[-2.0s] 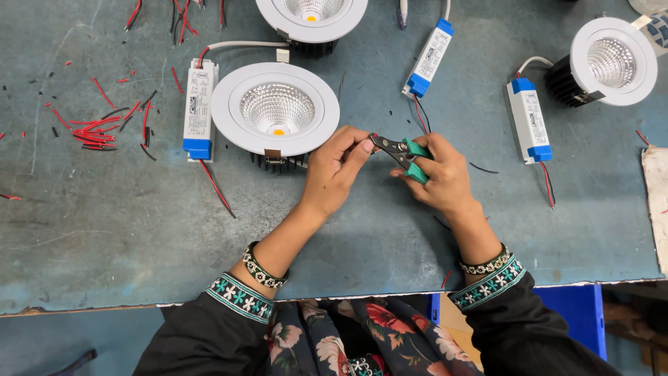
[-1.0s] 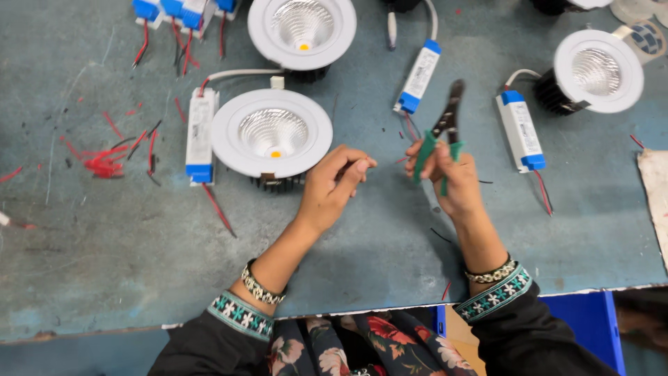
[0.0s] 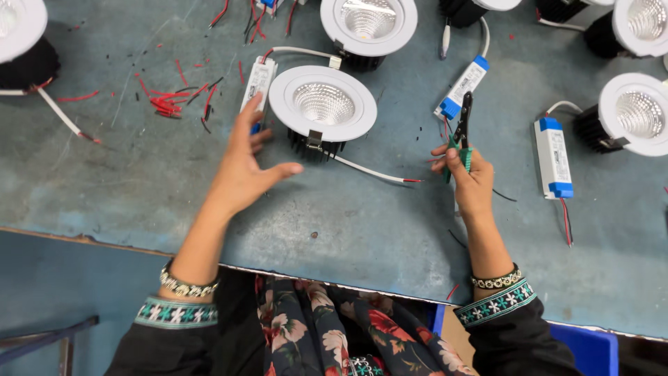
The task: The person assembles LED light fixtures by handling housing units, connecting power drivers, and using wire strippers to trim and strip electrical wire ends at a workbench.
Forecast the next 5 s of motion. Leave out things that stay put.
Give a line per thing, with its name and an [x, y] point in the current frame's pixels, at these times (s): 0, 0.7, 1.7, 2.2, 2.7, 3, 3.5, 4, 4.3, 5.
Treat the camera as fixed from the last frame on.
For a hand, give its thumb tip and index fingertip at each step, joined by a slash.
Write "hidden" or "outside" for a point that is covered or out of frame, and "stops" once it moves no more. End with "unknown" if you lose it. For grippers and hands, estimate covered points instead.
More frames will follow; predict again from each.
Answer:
green-handled wire stripper: [460, 141] [452, 135] [432, 145] [444, 130] [466, 119] [491, 122] [481, 109] [486, 112] [516, 122] [510, 121]
white round LED downlight: [323, 107] [223, 47] outside outside stops
white round LED downlight: [475, 8] [475, 8] [475, 8] [475, 8] [475, 8] [475, 8] outside outside [418, 49] [393, 117]
white and blue LED driver: [462, 89] [462, 89] [462, 89] [462, 89] [462, 89] [462, 89] [462, 89] [455, 67] [436, 104] [426, 132]
left hand: [303, 165]/[257, 89] [218, 78]/[189, 63] outside [325, 67]/outside [394, 55]/outside [448, 81]/[473, 41] outside outside [384, 106]/[379, 65] [358, 157]/[355, 124]
right hand: [452, 150]/[441, 155] [444, 144]/[434, 151] [427, 154]/[419, 163] [441, 141]/[429, 165] [462, 128]/[443, 151] [488, 125]/[471, 146] [479, 115]/[459, 137] [484, 115]/[464, 133] [513, 121]/[490, 137] [505, 123]/[487, 139]

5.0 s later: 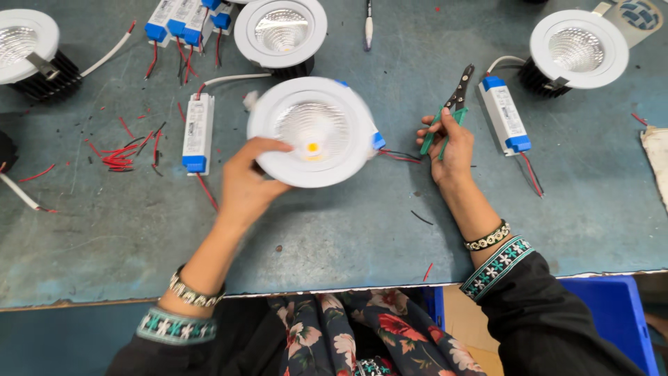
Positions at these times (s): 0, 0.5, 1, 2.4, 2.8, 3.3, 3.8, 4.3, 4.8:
green-handled wire stripper: [453, 108] [461, 103] [455, 100] [401, 152] stops
white round LED downlight: [311, 133] outside outside outside stops
white and blue LED driver: [374, 136] [351, 118] [346, 120] [325, 114] stops
white round LED downlight: [576, 52] [576, 52] [576, 52] [581, 53] [590, 78] [595, 105] [592, 100] stops
white and blue LED driver: [504, 115] [504, 115] [504, 115] [504, 115] [508, 130] [500, 130] [491, 126] stops
left hand: [298, 174]/[286, 145] outside [370, 17]/outside [288, 149]/[285, 137] [284, 153]/[282, 142] [288, 159]/[285, 146] [312, 159]/[305, 140] [367, 288]/[389, 258] [342, 260]/[345, 239]
right hand: [448, 110]/[436, 129] [452, 107]/[439, 124] [447, 105]/[435, 125] [545, 81]/[565, 63] [587, 111]/[593, 102] [565, 135]/[585, 127] [410, 100]/[414, 95] [428, 68]/[433, 62] outside

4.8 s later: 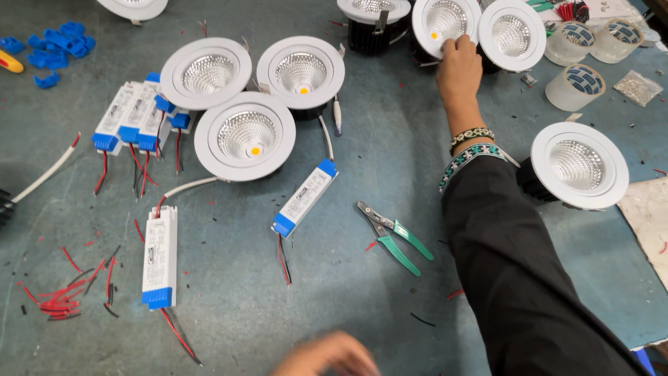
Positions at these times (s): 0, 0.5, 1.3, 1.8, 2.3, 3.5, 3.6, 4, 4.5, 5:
green-handled wire stripper: [390, 233] [390, 233] [390, 233] [390, 233] [390, 233] [390, 233] [399, 257] [401, 241] [399, 254] [372, 277]
white round LED downlight: [446, 25] [431, 35] [314, 327] outside [243, 356] [242, 358] [243, 355] [240, 362] [228, 362] outside
left hand: outside/[345, 352] [294, 358]/[289, 347] outside/[274, 364] outside/[174, 335] [194, 312]/[186, 280] [353, 296]/[349, 292] [352, 296]/[347, 291] [341, 290]/[336, 285] [333, 286]/[328, 280] [317, 289]/[318, 280]
right hand: [440, 62]/[446, 47] [429, 73]/[431, 65] [381, 276]/[382, 280] outside [372, 280]/[371, 268] [377, 288]/[377, 271] [392, 273]/[396, 254] [399, 266]/[403, 241] [406, 274]/[395, 283] [376, 309]/[362, 289]

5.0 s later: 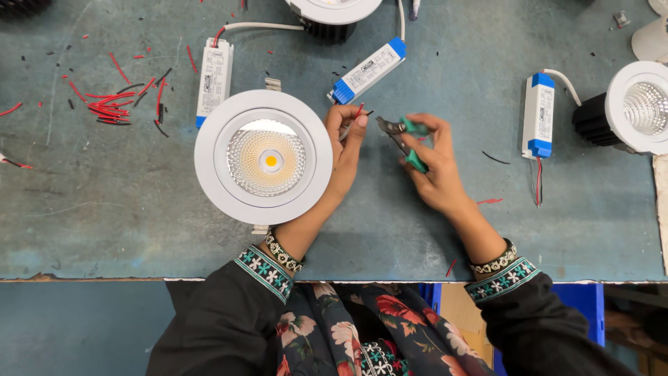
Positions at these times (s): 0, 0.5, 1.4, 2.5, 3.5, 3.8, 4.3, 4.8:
green-handled wire stripper: [403, 138] [399, 126] [395, 129] [394, 137] [387, 142] [387, 148] [394, 145] [396, 136]
right hand: [404, 162]/[399, 138] [402, 152]/[397, 125] [395, 154]/[394, 127] [383, 155]/[397, 145] [394, 161]/[391, 175] [409, 156]/[408, 187] [390, 164]/[378, 162] [404, 166]/[396, 137]

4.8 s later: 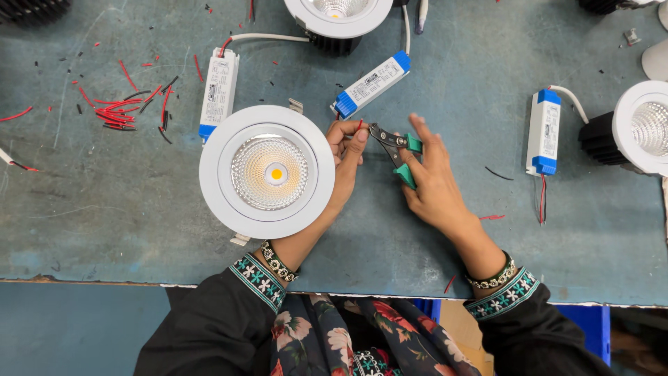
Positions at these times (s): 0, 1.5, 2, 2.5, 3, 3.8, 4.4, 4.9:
green-handled wire stripper: [399, 150] [431, 121] [483, 117] [425, 127] [415, 141] [417, 142] stops
white round LED downlight: [267, 172] [283, 174] [281, 169] stops
left hand: [365, 133]/[369, 128] [390, 148]/[389, 145] [388, 146]/[385, 142] [388, 148]/[381, 143] [383, 140]/[381, 136] [389, 145]/[385, 141] [384, 139]/[384, 138] [384, 139]/[383, 139]
right hand: [406, 179]/[399, 151] [401, 150]/[398, 141] [436, 140]/[441, 138] [427, 142]/[422, 131] [432, 164]/[406, 133] [434, 159]/[412, 132] [421, 163]/[420, 153] [416, 164]/[423, 154]

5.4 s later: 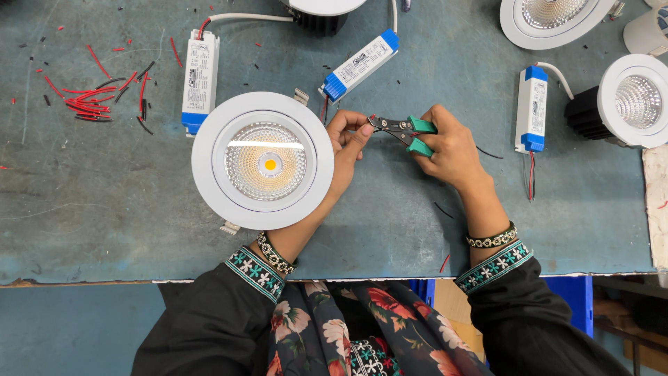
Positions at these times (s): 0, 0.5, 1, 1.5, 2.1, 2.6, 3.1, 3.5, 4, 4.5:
green-handled wire stripper: [406, 133] [404, 143] [497, 87] [471, 88] [474, 185] [478, 213] [468, 208] [461, 197] stops
white round LED downlight: [263, 161] [256, 163] [259, 165] [270, 159] [258, 139] outside outside outside outside hidden
left hand: [372, 127]/[371, 126] [370, 128]/[376, 130] [371, 128]/[376, 129] [403, 280]/[414, 247] [259, 193]/[227, 160] outside outside outside [436, 88]/[438, 71] outside
right hand: [411, 147]/[418, 144] [406, 159]/[406, 168] [506, 97]/[481, 128] [464, 99]/[447, 120] [463, 202]/[450, 199] [466, 225]/[450, 231] [458, 219]/[442, 226] [451, 210]/[437, 218] [452, 214]/[439, 213] [454, 208]/[443, 216]

